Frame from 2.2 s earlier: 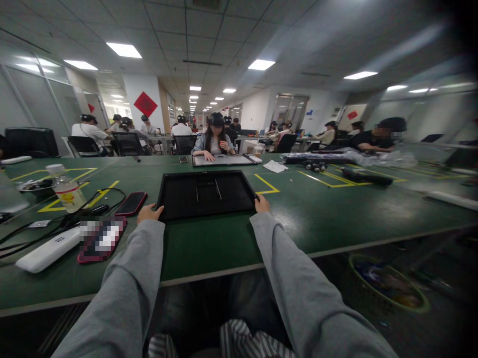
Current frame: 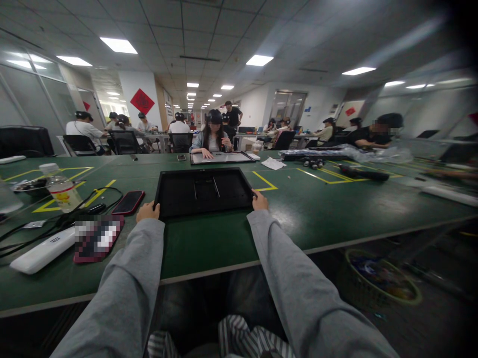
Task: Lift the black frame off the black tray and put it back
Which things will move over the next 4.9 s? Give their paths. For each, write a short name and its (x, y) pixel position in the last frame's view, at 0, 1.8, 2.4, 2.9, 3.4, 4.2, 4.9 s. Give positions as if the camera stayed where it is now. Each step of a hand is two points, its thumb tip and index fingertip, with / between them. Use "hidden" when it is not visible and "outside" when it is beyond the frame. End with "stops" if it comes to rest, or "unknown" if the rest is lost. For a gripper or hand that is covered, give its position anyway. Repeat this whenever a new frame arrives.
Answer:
black tray: (205, 191) (218, 188) (229, 184) (225, 185) (207, 194) stops
black rectangular frame: (205, 189) (218, 186) (229, 183) (225, 184) (207, 192) (206, 189) (205, 184)
right hand: (254, 198)/(253, 189) (257, 195)/(254, 191) (249, 199)/(245, 196) (256, 197)/(255, 192) (255, 197)/(258, 192) (258, 195)/(258, 188) (259, 193)/(261, 182)

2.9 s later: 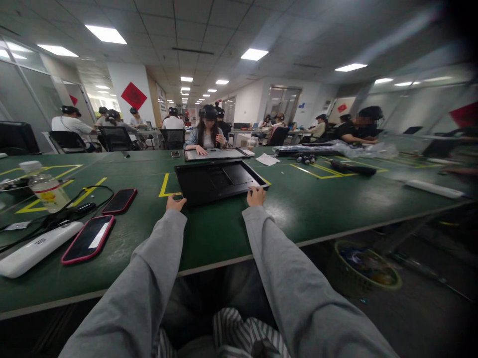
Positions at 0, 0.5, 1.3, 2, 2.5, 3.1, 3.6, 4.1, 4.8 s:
black tray: (219, 182) (200, 190) stops
black rectangular frame: (219, 180) (200, 188) (200, 186) (199, 181) (199, 185) (200, 188) stops
left hand: (185, 199)/(176, 194) (153, 197)/(149, 201) (150, 196)/(147, 195) (148, 194)/(147, 193) (149, 198)/(149, 199) (150, 199)/(149, 200) (151, 200)/(150, 202) (167, 201)/(162, 189) (190, 215)/(191, 205)
right hand: (250, 193)/(249, 188) (249, 193)/(251, 188) (252, 191)/(251, 184) (253, 189)/(255, 178) (250, 192)/(250, 183) (249, 194)/(249, 185) (250, 194)/(249, 186) (251, 189)/(250, 182) (217, 203)/(215, 199)

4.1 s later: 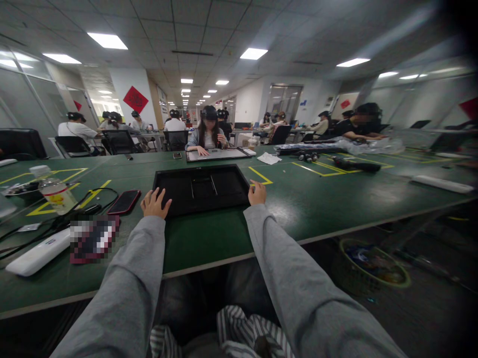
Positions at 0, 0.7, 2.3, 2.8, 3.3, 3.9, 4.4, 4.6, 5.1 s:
black tray: (202, 189) (203, 190) (210, 188) (224, 183) (218, 185) (201, 189) stops
black rectangular frame: (202, 187) (203, 189) (210, 186) (224, 181) (218, 183) (201, 188) (203, 187) (201, 173) (200, 179)
left hand: (169, 200)/(164, 189) (192, 214)/(193, 205) (170, 204)/(166, 199) (200, 199)/(193, 195) (181, 199)/(174, 193) (154, 202)/(149, 200) (156, 201)/(155, 199) (151, 195)/(146, 189) (152, 195)/(151, 189)
right hand: (252, 187)/(251, 181) (219, 202)/(216, 198) (224, 196)/(221, 193) (225, 195)/(222, 193) (230, 194)/(227, 192) (250, 194)/(251, 186) (253, 192)/(252, 184) (259, 186)/(260, 174) (256, 189)/(255, 177)

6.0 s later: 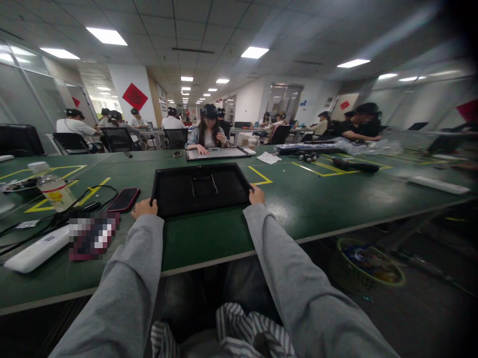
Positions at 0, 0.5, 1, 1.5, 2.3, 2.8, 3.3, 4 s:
black tray: (203, 188) (203, 188) (203, 188) (203, 176) (204, 187) (205, 187) (215, 183) (220, 180)
black rectangular frame: (202, 186) (203, 186) (203, 186) (203, 174) (204, 186) (205, 185) (215, 181) (221, 178)
left hand: (155, 200)/(152, 199) (157, 200)/(153, 198) (188, 213)/(186, 208) (191, 195)/(188, 192) (189, 201)/(182, 210) (158, 198)/(154, 203) (186, 197)/(182, 207) (192, 194)/(187, 194)
right hand: (252, 191)/(251, 184) (252, 191)/(251, 185) (223, 204)/(224, 200) (219, 191)/(218, 188) (222, 194)/(225, 203) (226, 192)/(228, 199) (222, 192)/(223, 194) (227, 194)/(226, 192)

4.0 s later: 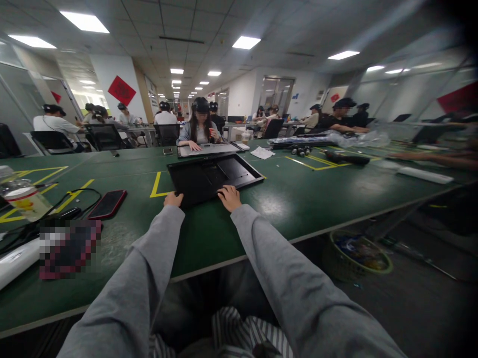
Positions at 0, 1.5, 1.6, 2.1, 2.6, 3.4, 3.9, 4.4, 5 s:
black tray: (213, 178) (192, 186) (192, 186) (192, 186) (192, 186) (192, 186) (191, 186) (209, 182) (211, 182)
black rectangular frame: (213, 176) (188, 162) (191, 170) (192, 184) (191, 184) (192, 184) (192, 184) (210, 180) (211, 180)
left hand: (182, 195)/(178, 195) (133, 193)/(125, 185) (137, 194)/(130, 187) (143, 202)/(139, 201) (140, 203)/(137, 202) (143, 203)/(136, 201) (144, 202)/(138, 204) (183, 206)/(187, 212) (190, 212)/(199, 201)
right hand: (220, 193)/(219, 191) (251, 179)/(255, 165) (250, 182)/(251, 169) (244, 189)/(243, 179) (243, 189)/(243, 180) (243, 188)/(242, 182) (243, 189)/(243, 182) (240, 187)/(239, 183) (238, 189)/(236, 186)

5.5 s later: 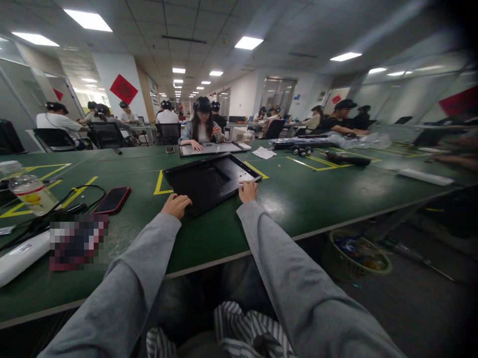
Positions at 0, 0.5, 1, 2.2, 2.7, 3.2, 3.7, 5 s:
black tray: (211, 181) (201, 181) stops
black rectangular frame: (211, 179) (201, 179) (199, 182) (201, 161) (198, 167) (198, 169) (198, 177) (198, 181)
left hand: (182, 204)/(191, 205) (148, 196)/(145, 193) (139, 194)/(140, 199) (144, 188)/(135, 179) (144, 189)/(136, 180) (146, 190)/(137, 182) (148, 193)/(141, 186) (150, 197)/(145, 192)
right hand: (242, 187)/(240, 184) (247, 188)/(249, 181) (247, 187)/(248, 179) (262, 175)/(269, 163) (256, 177)/(261, 166) (254, 179)/(257, 171) (250, 181)/(251, 176) (247, 184)/(247, 179)

